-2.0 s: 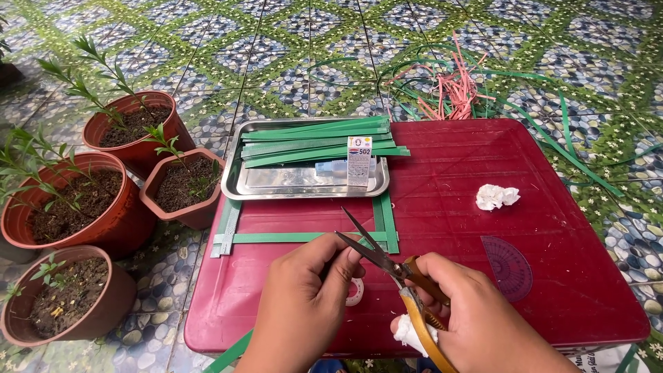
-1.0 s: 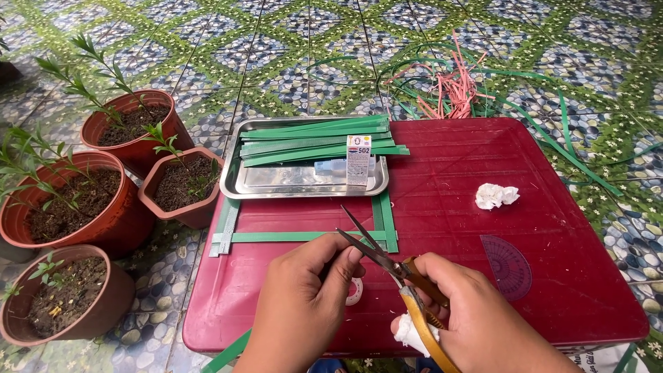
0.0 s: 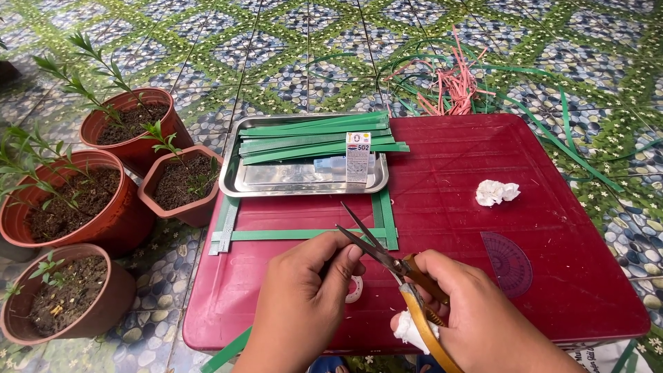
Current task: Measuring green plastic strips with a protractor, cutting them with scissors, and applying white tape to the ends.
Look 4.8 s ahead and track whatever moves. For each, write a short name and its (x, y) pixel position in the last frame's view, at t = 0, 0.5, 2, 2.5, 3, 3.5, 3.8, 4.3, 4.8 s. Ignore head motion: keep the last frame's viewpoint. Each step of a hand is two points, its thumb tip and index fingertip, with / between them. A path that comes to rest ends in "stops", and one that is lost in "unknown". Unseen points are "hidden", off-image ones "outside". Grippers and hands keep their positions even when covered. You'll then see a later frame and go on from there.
yellow-handled scissors: (399, 270) (399, 270) (399, 279) (402, 282) (402, 282) (401, 283) (403, 283) (409, 288) (409, 288)
green plastic strip: (233, 348) (233, 348) (230, 357) (357, 252) (356, 252) (355, 252) (364, 257) (372, 262) (366, 259)
left hand: (355, 251)/(357, 260) (358, 253)/(357, 268) (355, 256)/(349, 284) (354, 256)/(351, 288) (353, 255)/(355, 282) (351, 255)/(352, 280) (361, 261)/(366, 279) (369, 265)/(374, 279) (362, 262)/(363, 284)
right hand: (389, 321)/(412, 303) (389, 322)/(414, 305) (393, 315)/(421, 314) (402, 320)/(425, 320) (408, 326)/(427, 327) (405, 321)/(426, 330) (402, 320)/(431, 324) (415, 319)/(436, 324) (416, 319)/(447, 325)

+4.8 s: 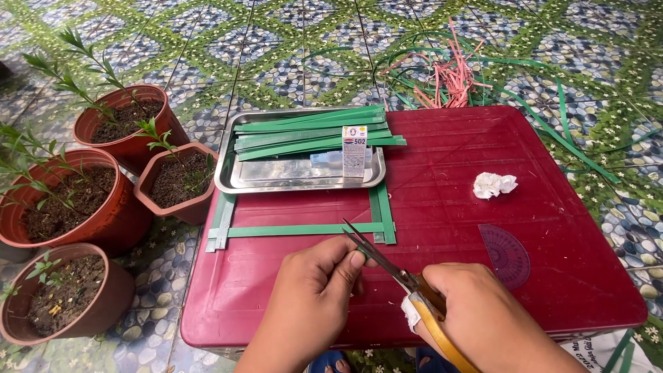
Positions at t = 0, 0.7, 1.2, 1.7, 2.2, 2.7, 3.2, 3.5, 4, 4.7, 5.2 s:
yellow-handled scissors: (407, 280) (405, 280) (402, 281) (433, 275) (497, 215) (487, 218) (487, 218) (487, 218) (483, 219) (427, 255) (423, 261)
green plastic strip: (364, 252) (360, 250) (356, 249) (372, 261) (374, 255) (387, 309) (389, 323) (398, 314) (372, 251) (362, 246) (361, 249)
left hand: (360, 255)/(361, 277) (357, 250)/(359, 281) (354, 249)/(363, 271) (368, 263)/(364, 290) (370, 262)/(376, 279) (378, 253)/(375, 253) (381, 252)/(398, 247) (387, 265)/(410, 259) (371, 255)/(389, 258) (361, 250)/(364, 271) (366, 259)/(378, 239)
right hand: (415, 311)/(445, 316) (416, 319)/(442, 321) (419, 322)/(439, 320) (415, 298)/(443, 307) (496, 239)/(534, 265) (418, 274)/(405, 253) (383, 300)/(388, 313) (388, 303)/(373, 255) (521, 243)/(519, 226) (435, 280)/(420, 277) (412, 314)/(418, 277)

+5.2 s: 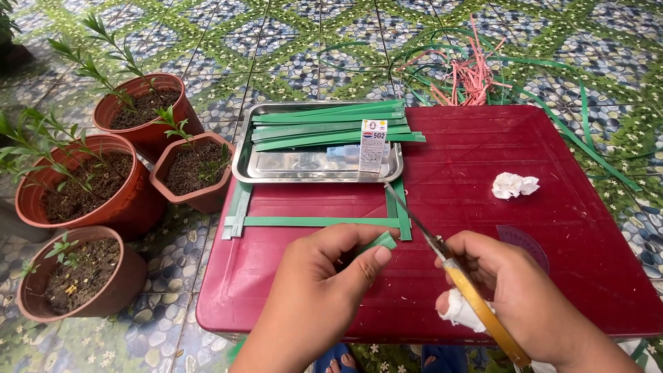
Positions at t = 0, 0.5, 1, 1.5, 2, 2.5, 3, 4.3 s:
yellow-handled scissors: (445, 257) (426, 266) (430, 263) (430, 264) (439, 253) (521, 223) (448, 263) (448, 269)
green plastic strip: (382, 242) (240, 340) (250, 338) (247, 348) (382, 240) (365, 306) (378, 291) (273, 324)
left hand: (387, 252)/(399, 233) (383, 252)/(371, 276) (388, 257)/(392, 266) (391, 257)/(383, 282) (376, 248)/(391, 253) (366, 234)/(368, 235) (308, 204)/(313, 199) (426, 306)/(429, 270)
right hand: (428, 310)/(435, 274) (418, 322)/(432, 291) (423, 317)/(441, 290) (421, 296)/(471, 293) (417, 292)/(437, 284) (544, 252)/(549, 231) (424, 321)/(421, 298) (423, 314)/(425, 282)

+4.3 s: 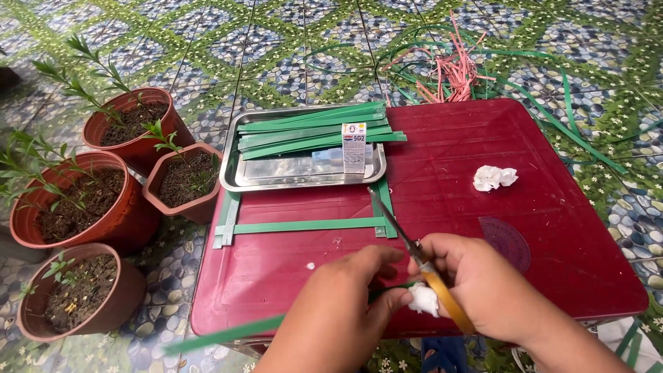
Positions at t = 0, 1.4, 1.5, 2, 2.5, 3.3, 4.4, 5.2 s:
yellow-handled scissors: (423, 262) (403, 263) stops
green plastic strip: (259, 326) (363, 241) (364, 241) (237, 349) (239, 346) stops
left hand: (405, 299)/(407, 265) (361, 250)/(369, 267) (360, 250)/(372, 262) (362, 249)/(375, 262) stops
right hand: (408, 307)/(408, 276) (392, 309)/(397, 288) (391, 310)/(402, 289) (395, 312)/(402, 291) (402, 312)/(423, 298) (397, 310)/(421, 297) (406, 308)/(425, 295) (406, 307)/(429, 295)

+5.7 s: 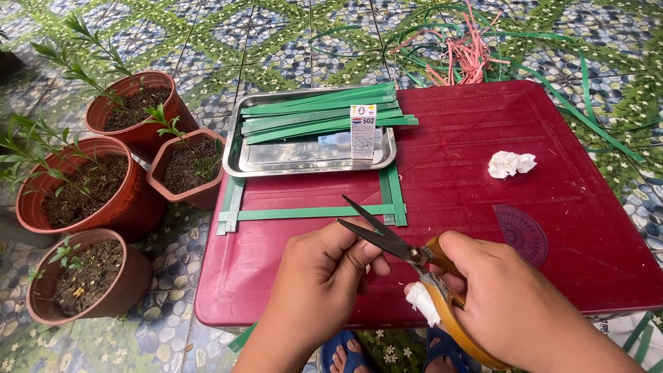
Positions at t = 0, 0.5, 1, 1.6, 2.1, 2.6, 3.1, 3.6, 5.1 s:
yellow-handled scissors: (420, 257) (420, 257) (417, 259) (468, 210) (533, 206) (537, 191) stops
green plastic strip: (242, 338) (239, 340) (235, 343) (392, 247) (336, 312) (390, 280) (377, 243) (382, 206) (379, 188)
left hand: (374, 240)/(389, 252) (375, 243)/(388, 254) (375, 243)/(387, 256) (392, 250)/(400, 268) (369, 234)/(380, 238) (327, 201)/(326, 223) (301, 197)/(297, 208) (258, 195)/(263, 209) (248, 190)/(261, 198)
right hand: (417, 295)/(452, 289) (441, 285)/(460, 288) (428, 284)/(458, 288) (452, 246)/(483, 253) (568, 229)/(569, 225) (467, 246)/(448, 220) (424, 304)/(426, 316) (500, 223)/(493, 223) (504, 199)/(496, 185)

